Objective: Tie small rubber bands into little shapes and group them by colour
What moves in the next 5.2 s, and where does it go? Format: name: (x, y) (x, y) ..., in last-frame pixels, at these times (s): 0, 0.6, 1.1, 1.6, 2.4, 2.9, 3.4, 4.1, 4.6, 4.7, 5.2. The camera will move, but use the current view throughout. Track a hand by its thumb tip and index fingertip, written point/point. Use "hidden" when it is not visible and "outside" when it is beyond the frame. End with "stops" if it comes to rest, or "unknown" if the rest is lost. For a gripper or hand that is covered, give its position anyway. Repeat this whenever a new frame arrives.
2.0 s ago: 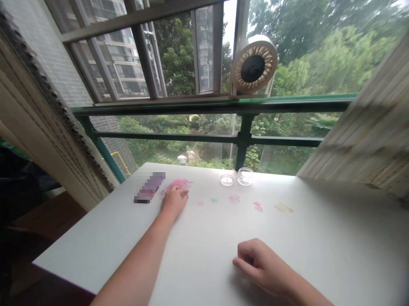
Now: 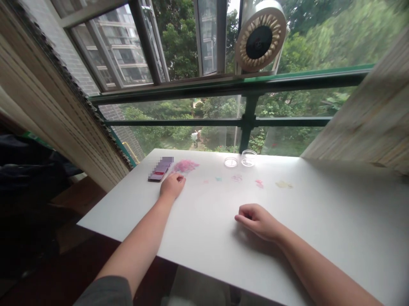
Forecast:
small teal rubber band: hidden hidden hidden hidden (237, 195) (237, 198) (239, 196) (239, 197) (234, 193) (227, 186) (220, 177)
left hand: (183, 179)/(183, 178) (185, 177)/(183, 178) (183, 177)/(183, 178) (180, 175)/(181, 176) (237, 196)/(235, 201) (236, 197)/(235, 202) (239, 202)/(238, 197) (238, 199)/(236, 201) (233, 193)/(232, 195) (226, 187)/(226, 188) (219, 176)/(219, 176)
right hand: (235, 218)/(248, 225) (240, 205)/(251, 215) (240, 205)/(250, 215) (240, 211)/(249, 219) (238, 196)/(238, 197) (241, 200)/(241, 205) (241, 198)/(241, 202) (241, 199)/(241, 203) (242, 199)/(242, 202) (241, 200)/(241, 203) (240, 203)/(241, 206)

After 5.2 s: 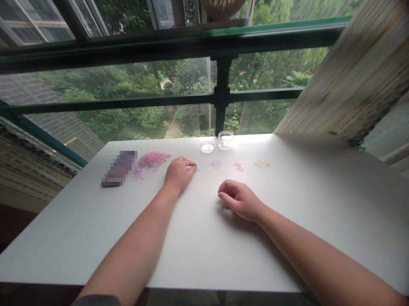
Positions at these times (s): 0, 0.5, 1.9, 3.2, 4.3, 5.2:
left hand: (195, 167)/(196, 166) (190, 162)/(192, 161) (143, 181)/(143, 178) (216, 185)/(214, 182) (222, 192)/(220, 191) (217, 190)/(216, 189)
right hand: (221, 195)/(222, 198) (221, 194)/(222, 197) (221, 195)/(222, 199) (221, 192)/(221, 187) (224, 192)/(226, 194) (226, 191)/(225, 192)

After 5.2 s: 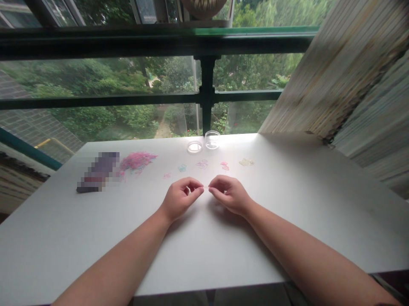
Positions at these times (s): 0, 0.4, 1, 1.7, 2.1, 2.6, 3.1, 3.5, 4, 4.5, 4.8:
small pink rubber band: (206, 188) (207, 188) (228, 173) (227, 171) (212, 184) (209, 195) (209, 196) (206, 189) (209, 194) stops
left hand: (203, 190)/(202, 189) (203, 190)/(202, 188) (203, 191)/(203, 189) (204, 193)/(204, 191) (206, 193)/(205, 187) (207, 196)/(208, 196) (205, 195)/(206, 196) (200, 186)/(200, 191) (205, 193)/(204, 196) stops
right hand: (211, 190)/(211, 192) (211, 190)/(211, 191) (235, 171)/(233, 173) (232, 170)/(230, 172) (220, 185)/(219, 187) (215, 195)/(214, 198) (217, 198)/(217, 199) (219, 197)/(218, 196) (216, 197)/(217, 197) (213, 197)/(215, 197) (230, 164)/(227, 160)

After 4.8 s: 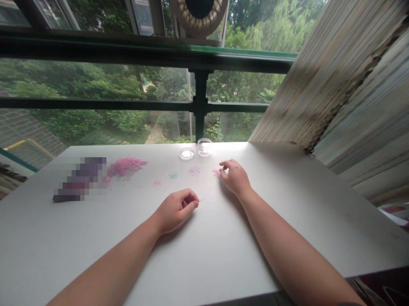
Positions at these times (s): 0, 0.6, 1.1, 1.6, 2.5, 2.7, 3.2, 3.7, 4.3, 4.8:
small pink rubber band: (201, 201) (201, 200) (201, 201) (193, 195) (198, 197) (198, 198) (199, 199) (198, 198) (180, 188) (157, 183)
left hand: (197, 203)/(197, 206) (197, 203)/(197, 206) (197, 203)/(197, 206) (193, 197)/(188, 202) (196, 201)/(197, 197) (196, 202)/(198, 200) (197, 203)/(198, 200) (196, 202)/(196, 200) (181, 194)/(182, 195) (155, 182)/(157, 183)
right hand: (222, 171)/(218, 167) (221, 171)/(219, 173) (219, 173)/(217, 175) (210, 186)/(210, 190) (201, 199)/(203, 204) (200, 200)/(204, 205) (201, 201)/(204, 206) (202, 200)/(205, 204) (200, 201)/(204, 205) (199, 202)/(204, 206)

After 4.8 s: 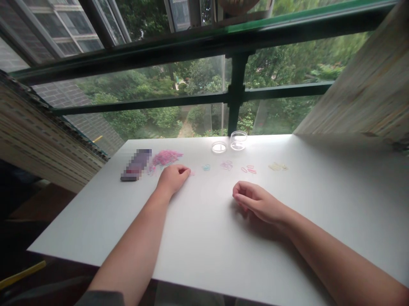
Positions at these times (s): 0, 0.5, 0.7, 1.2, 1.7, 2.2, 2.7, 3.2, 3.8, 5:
small pink rubber band: (191, 173) (190, 173) (191, 173) (190, 172) (204, 172) (229, 196) (229, 198) (229, 200) (193, 168) (192, 173)
left hand: (190, 172)/(191, 172) (188, 171)/(185, 169) (188, 172)/(187, 172) (188, 170)/(188, 171) (203, 172)/(201, 172) (227, 197)/(228, 195) (229, 200)/(226, 193) (226, 201)/(227, 202) (193, 169)/(195, 167) (191, 173)/(194, 168)

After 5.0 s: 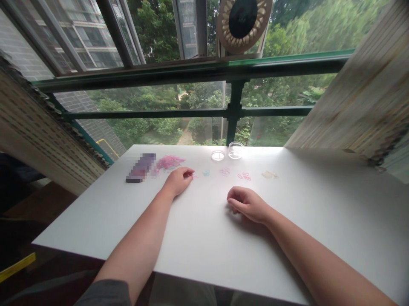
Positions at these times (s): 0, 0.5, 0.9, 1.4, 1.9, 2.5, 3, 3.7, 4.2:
left hand: (192, 177)/(195, 173) (162, 175)/(164, 172) (161, 180)/(159, 181) (158, 179)/(159, 180) (163, 176)/(164, 177) (228, 189)/(225, 192) (228, 192)/(225, 194) (231, 195)/(231, 196) (231, 195)/(229, 194)
right hand: (229, 201)/(230, 203) (229, 200)/(231, 203) (229, 201)/(231, 204) (229, 202)/(231, 204) (229, 201)/(230, 203) (232, 192)/(233, 187) (232, 192)/(233, 192) (233, 195)/(233, 197) (233, 194)/(233, 196)

